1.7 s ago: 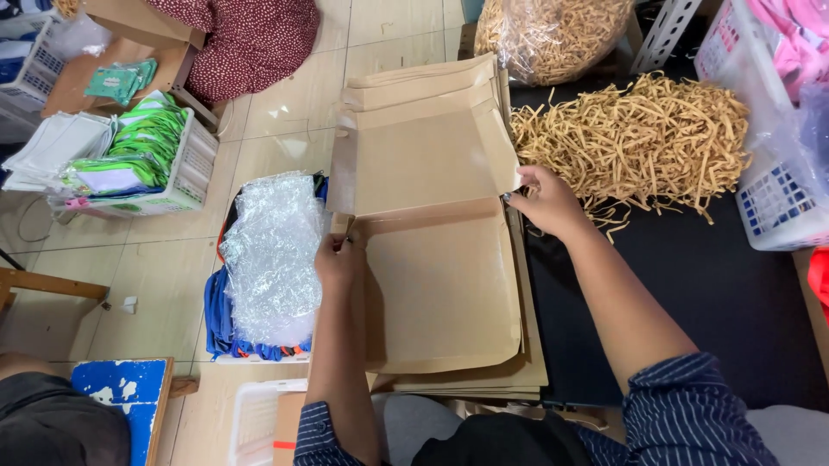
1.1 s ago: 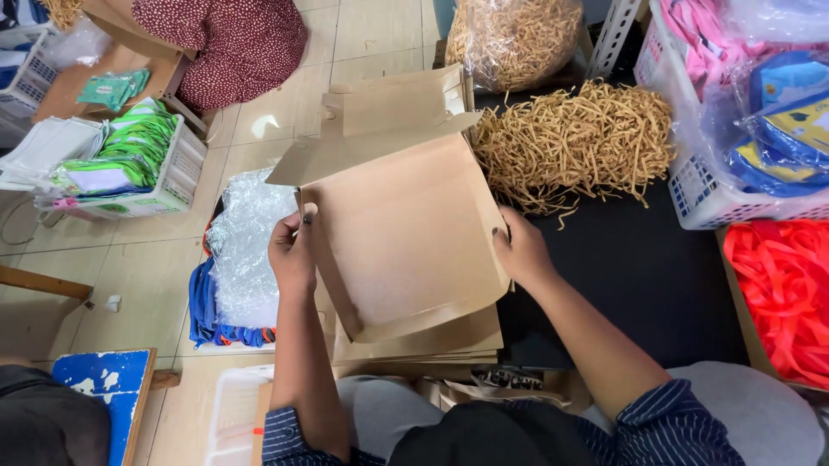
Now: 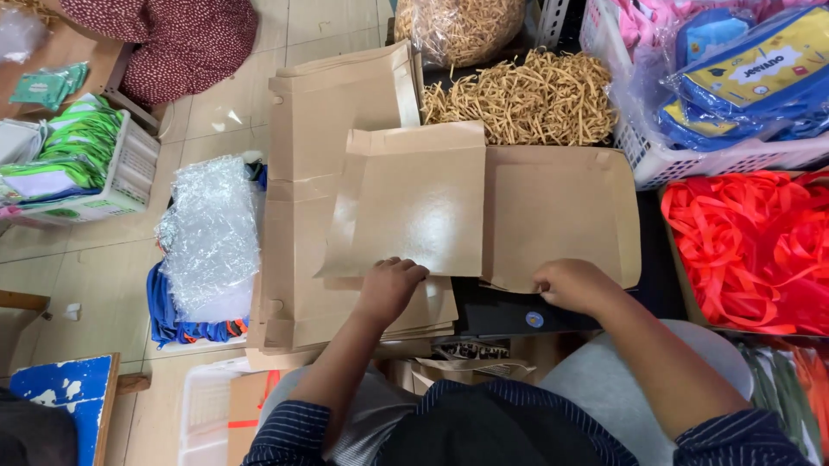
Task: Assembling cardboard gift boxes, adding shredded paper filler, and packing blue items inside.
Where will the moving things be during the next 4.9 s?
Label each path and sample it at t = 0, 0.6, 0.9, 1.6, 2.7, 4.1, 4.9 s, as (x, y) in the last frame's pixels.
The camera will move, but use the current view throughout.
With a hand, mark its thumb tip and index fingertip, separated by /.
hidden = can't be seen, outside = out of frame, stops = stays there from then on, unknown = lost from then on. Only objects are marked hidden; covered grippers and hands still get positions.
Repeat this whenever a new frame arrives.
left hand: (417, 275)/(424, 275) (325, 282)/(315, 278) (339, 288)/(336, 280) (360, 277)/(349, 277) (349, 274)/(332, 268) (365, 273)/(351, 278) (370, 270)/(355, 273)
right hand: (546, 296)/(537, 290) (452, 296)/(447, 282) (380, 302)/(376, 293) (376, 273)/(373, 271) (375, 266)/(366, 264) stops

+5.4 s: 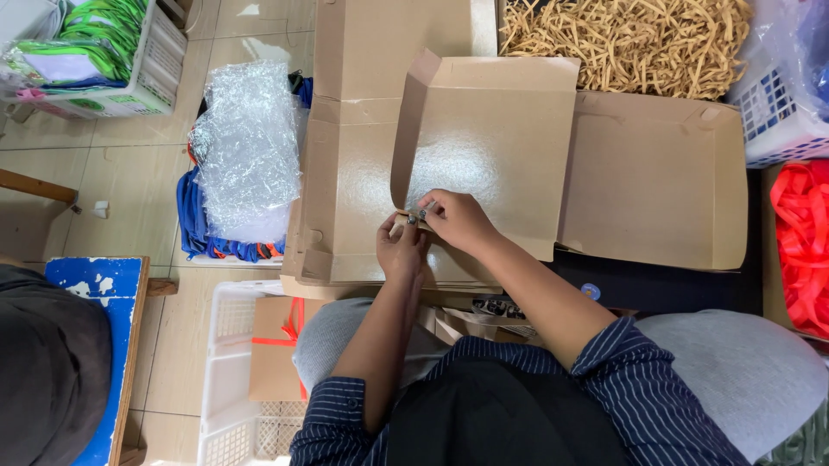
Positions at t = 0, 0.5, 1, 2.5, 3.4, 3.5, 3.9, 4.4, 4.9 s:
brown cardboard gift box with hinged lid: (563, 168) (565, 170) (570, 179) (575, 218) (581, 227) stops
left hand: (411, 216)/(396, 217) (406, 221)/(388, 216) (413, 245)/(414, 243) (402, 149)/(404, 141) (410, 164)/(413, 167) (412, 163)/(415, 166) (408, 164)/(411, 161) (409, 159)/(408, 162) (409, 167)/(402, 156)
right hand: (431, 217)/(422, 206) (426, 213)/(421, 210) (433, 233)/(432, 236) (420, 144)/(422, 148) (424, 146)/(414, 146) stops

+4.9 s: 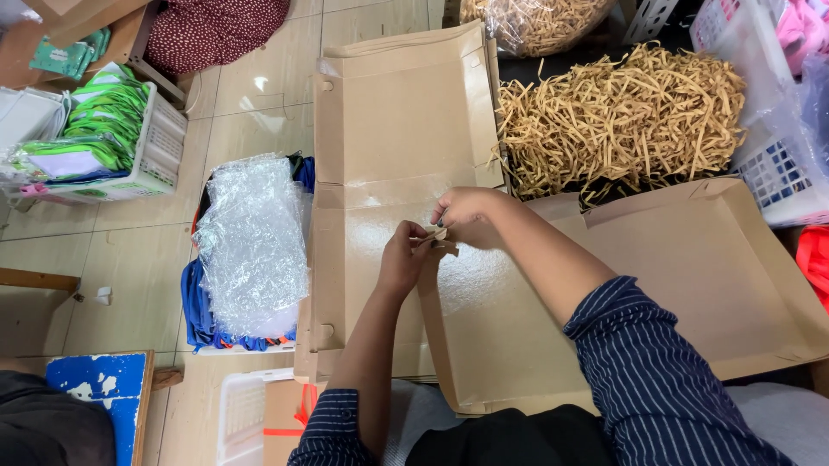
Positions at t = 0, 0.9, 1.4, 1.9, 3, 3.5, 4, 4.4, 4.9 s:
brown cardboard gift box with hinged lid: (606, 302) (608, 303) (608, 301) (623, 296) (564, 298) stops
large handful of tan shredded paper: hidden hidden hidden hidden hidden (566, 149) (623, 231) (653, 285) (626, 283)
left hand: (431, 246)/(423, 236) (433, 245)/(431, 243) (432, 246)/(436, 241) (443, 273)/(411, 260) (454, 264)/(443, 243) (496, 259)/(496, 243) (602, 193)/(546, 187) (646, 281)/(632, 250) (583, 302)/(569, 273)
right hand: (442, 225)/(435, 222) (448, 228)/(435, 220) (449, 233)/(449, 241) (574, 203)/(568, 186) (587, 185)/(570, 156) (567, 161)/(549, 147) (649, 247)/(640, 220) (664, 291)/(657, 235) (701, 241)/(698, 230)

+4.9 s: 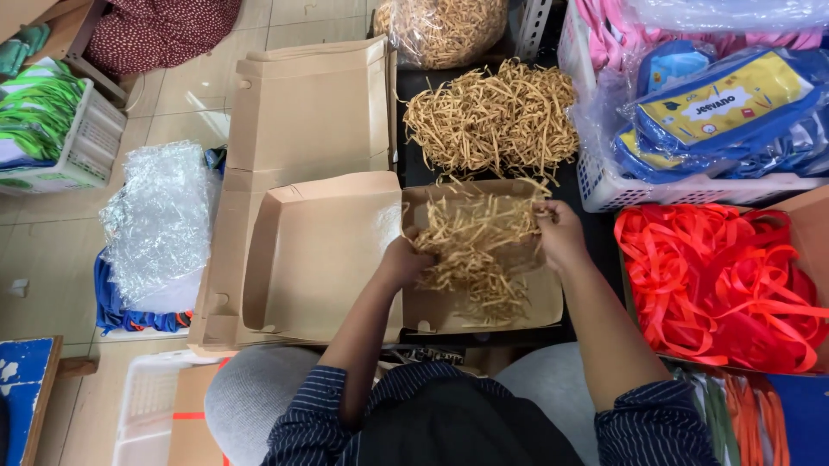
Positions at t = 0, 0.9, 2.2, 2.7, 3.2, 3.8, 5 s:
large handful of tan shredded paper: (477, 249) (486, 239) (474, 248) (469, 249) (472, 249) (481, 258) (479, 279)
left hand: (436, 263)/(429, 240) (423, 255)/(416, 210) (435, 261)/(431, 254) (437, 304)/(452, 243) (449, 278)/(444, 261) (493, 213)/(470, 185) (447, 241)/(446, 236)
right hand: (538, 213)/(537, 204) (542, 241)/(539, 228) (532, 219)/(526, 215) (516, 292)/(491, 262) (496, 240)/(498, 205) (530, 222)/(525, 212) (505, 237)/(518, 251)

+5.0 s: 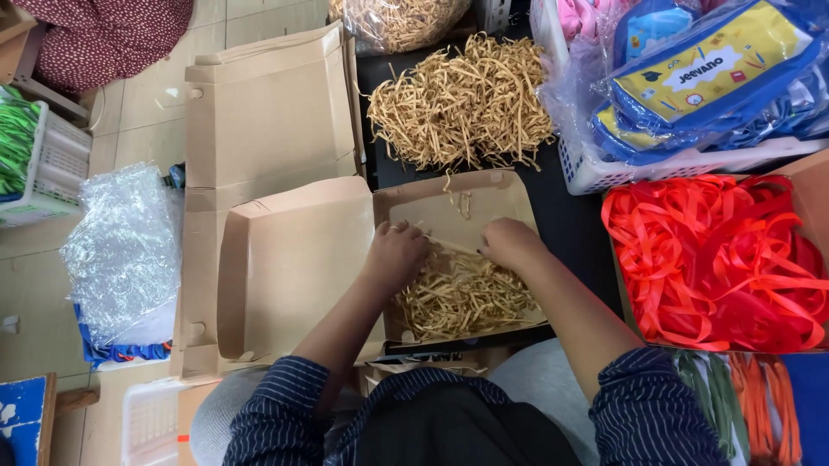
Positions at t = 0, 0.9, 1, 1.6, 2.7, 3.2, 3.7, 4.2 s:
large handful of tan shredded paper: (460, 287) (456, 278) (454, 275) (447, 269) (447, 274) (455, 273) (443, 268) (437, 273)
left hand: (422, 252)/(421, 246) (432, 307)/(430, 258) (425, 297)/(425, 238) (433, 297)/(432, 255) (418, 279)/(423, 253) (411, 304)/(426, 281) (426, 311)/(432, 283) (429, 312)/(433, 281)
right hand: (483, 240)/(497, 254) (484, 228)/(488, 232) (487, 230)/(496, 237) (456, 264)/(455, 254) (457, 262)/(439, 257) (482, 239)/(479, 222) (489, 252)/(475, 240) (468, 263)/(452, 233)

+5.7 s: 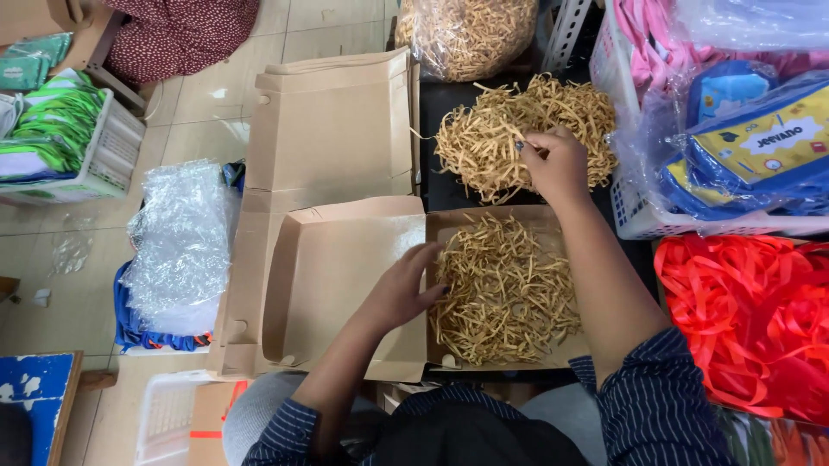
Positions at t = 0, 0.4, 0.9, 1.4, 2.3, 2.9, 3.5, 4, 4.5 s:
small tuft of tan shredded paper: (512, 149) (504, 165) (547, 240) (522, 262) hidden hidden hidden hidden hidden
small tuft of tan shredded paper: hidden hidden hidden hidden hidden hidden (487, 183) (491, 227) (507, 258)
left hand: (442, 290)/(445, 245) (499, 186)/(485, 179) (435, 165)/(434, 142) (481, 248)/(510, 210) (469, 351)/(481, 280) (458, 334)/(469, 297) (410, 329)/(419, 296) (451, 289)/(463, 261) (485, 173)/(483, 160)
right hand: (528, 145)/(527, 140) (519, 153)/(508, 153) (583, 241)/(573, 237) (525, 299)/(516, 300) (506, 342)/(500, 270) (549, 280)/(535, 255) (494, 203)/(493, 195) (523, 256)/(521, 247) (519, 284)/(512, 285)

